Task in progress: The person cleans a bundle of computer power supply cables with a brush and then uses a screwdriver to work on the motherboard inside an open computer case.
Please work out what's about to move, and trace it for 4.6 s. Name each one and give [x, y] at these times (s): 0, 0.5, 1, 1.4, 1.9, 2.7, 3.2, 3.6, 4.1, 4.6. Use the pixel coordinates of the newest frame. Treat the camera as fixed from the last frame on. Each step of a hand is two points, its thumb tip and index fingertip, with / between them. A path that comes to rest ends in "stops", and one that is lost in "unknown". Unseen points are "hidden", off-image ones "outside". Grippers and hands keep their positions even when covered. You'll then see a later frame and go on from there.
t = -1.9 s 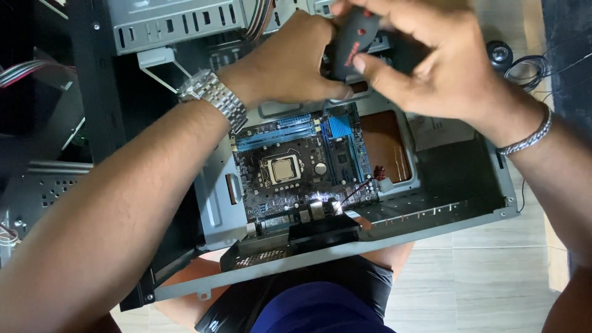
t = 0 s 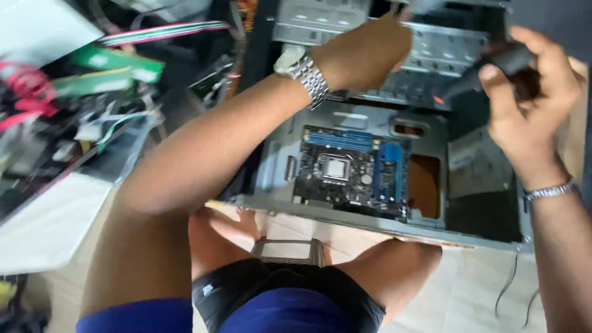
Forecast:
black and red screwdriver: [486, 72] [465, 86] [447, 98] [444, 85] hidden hidden [310, 64] [299, 72] [296, 76] [282, 82]
left hand: [389, 69]/[379, 72] [171, 192]/[169, 183] [226, 164]/[228, 174] [210, 157]/[218, 154] [248, 210]/[253, 190] [243, 207]/[252, 189] [245, 209]/[254, 189] [250, 206]/[257, 191] [245, 203]/[259, 194] [202, 156]/[211, 147]

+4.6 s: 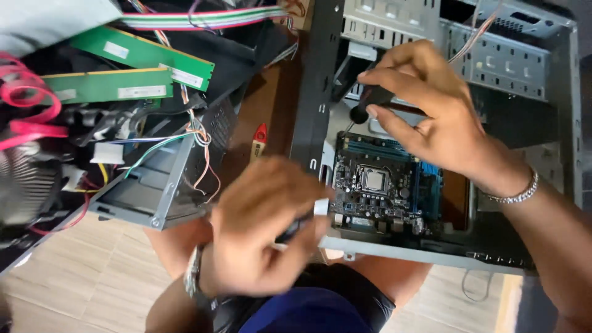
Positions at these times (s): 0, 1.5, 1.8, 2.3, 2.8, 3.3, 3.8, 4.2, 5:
black and red screwdriver: [370, 100] [409, 103] [392, 102] [392, 92] [391, 96] [390, 92] [388, 99] [387, 105] [385, 90]
left hand: [327, 218]/[329, 201] [397, 128]/[416, 88] [389, 123]/[409, 80] [394, 121]/[402, 69] [381, 124]/[401, 75] [379, 118]/[402, 63] [382, 122]/[395, 77] [383, 127]/[398, 79] [372, 97]/[387, 65]
right hand: [371, 106]/[369, 74] [403, 110]/[411, 88] [405, 103]/[403, 85] [396, 100]/[402, 72] [391, 106]/[396, 82] [395, 103]/[402, 70] [387, 113]/[394, 84] [386, 121]/[389, 96] [400, 94]/[400, 62]

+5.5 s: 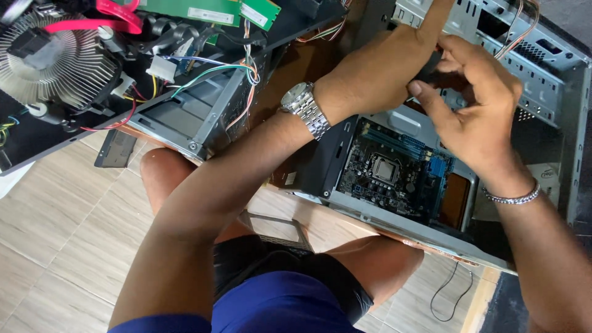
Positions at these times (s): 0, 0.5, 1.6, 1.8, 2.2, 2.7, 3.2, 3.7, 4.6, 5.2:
black and red screwdriver: [428, 67] [435, 63] [447, 63] [447, 61] [439, 69] [433, 76] [434, 74] [440, 27] [420, 58] [403, 72]
left hand: [408, 82]/[455, 4] [411, 75]/[461, 0] [407, 78]/[455, 14] [405, 79]/[460, 9] [404, 79]/[460, 6] [412, 87]/[457, 14] [420, 97]/[456, 23] [429, 58]/[445, 4] [426, 61]/[402, 67] [426, 69]/[397, 83]
right hand: [415, 79]/[440, 37] [423, 70]/[446, 36] [442, 67]/[463, 48] [438, 61]/[457, 42] [432, 76]/[445, 36] [438, 81]/[445, 49] [434, 84]/[444, 46] [422, 97]/[412, 94] [362, 115]/[378, 119] [360, 123]/[364, 116]

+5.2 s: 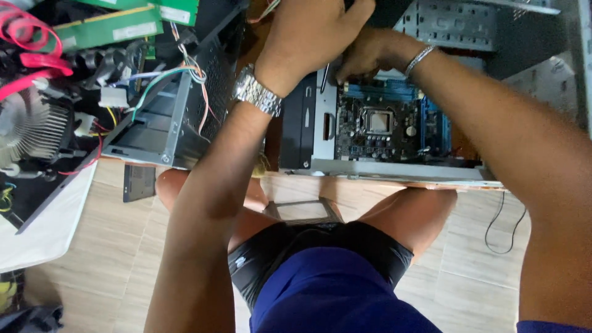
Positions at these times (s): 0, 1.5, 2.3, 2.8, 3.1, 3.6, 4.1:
black and red screwdriver: [344, 9] [176, 318] [241, 252] [479, 31] [552, 57] [463, 82] [419, 97]
left hand: outside/[343, 24] [208, 289]/[178, 288] [274, 239]/[223, 228] [431, 150]/[344, 1] [359, 125]/[358, 82] [357, 115]/[347, 115] [351, 116]/[348, 112]
right hand: [337, 80]/[340, 71] [216, 112]/[228, 112] [224, 155]/[237, 136] [534, 41]/[495, 50] [550, 79]/[519, 82] [454, 114]/[478, 43] [412, 123]/[423, 65]

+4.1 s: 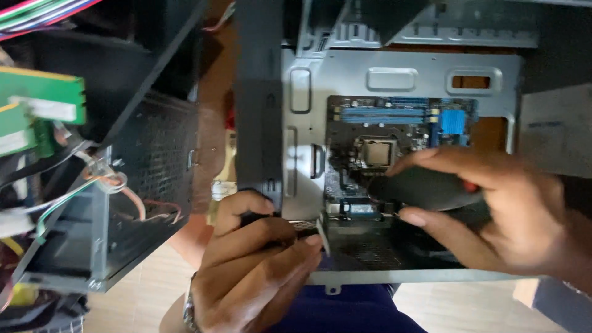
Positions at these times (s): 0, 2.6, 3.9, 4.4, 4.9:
black and red screwdriver: [421, 190] outside [584, 224] [568, 233] [579, 238]
right hand: [411, 215]/[428, 151] [582, 244]/outside [575, 248]/outside [579, 268]/[577, 239] [565, 268]/outside

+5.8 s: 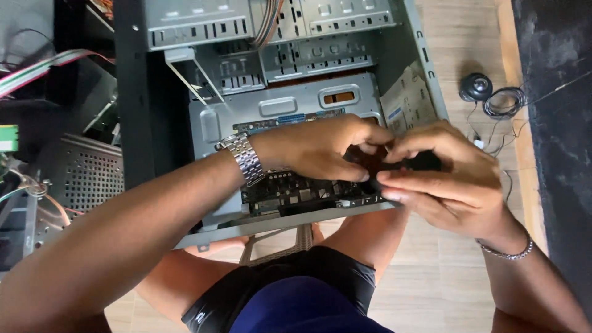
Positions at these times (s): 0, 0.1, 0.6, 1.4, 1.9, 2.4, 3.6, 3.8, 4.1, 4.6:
black and red screwdriver: [393, 174] [383, 168] [390, 164] [387, 166] [380, 154] [381, 147] [392, 153] [388, 151] [397, 154] [409, 153]
left hand: [368, 178]/[397, 166] [369, 183]/[382, 173] [375, 181]/[376, 165] [372, 170]/[373, 164] [378, 163]/[380, 160] [376, 163]/[370, 163] [363, 169]/[358, 174] [360, 171]/[356, 176] [361, 169]/[356, 176] [357, 168]/[361, 174]
right hand: [387, 193]/[383, 173] [391, 186]/[384, 170] [378, 192]/[385, 162] [392, 201]/[392, 151] [392, 201]/[386, 136] [377, 162]/[385, 122] [387, 155]/[402, 117] [383, 154]/[394, 110] [388, 157]/[398, 111] [413, 164]/[433, 120]

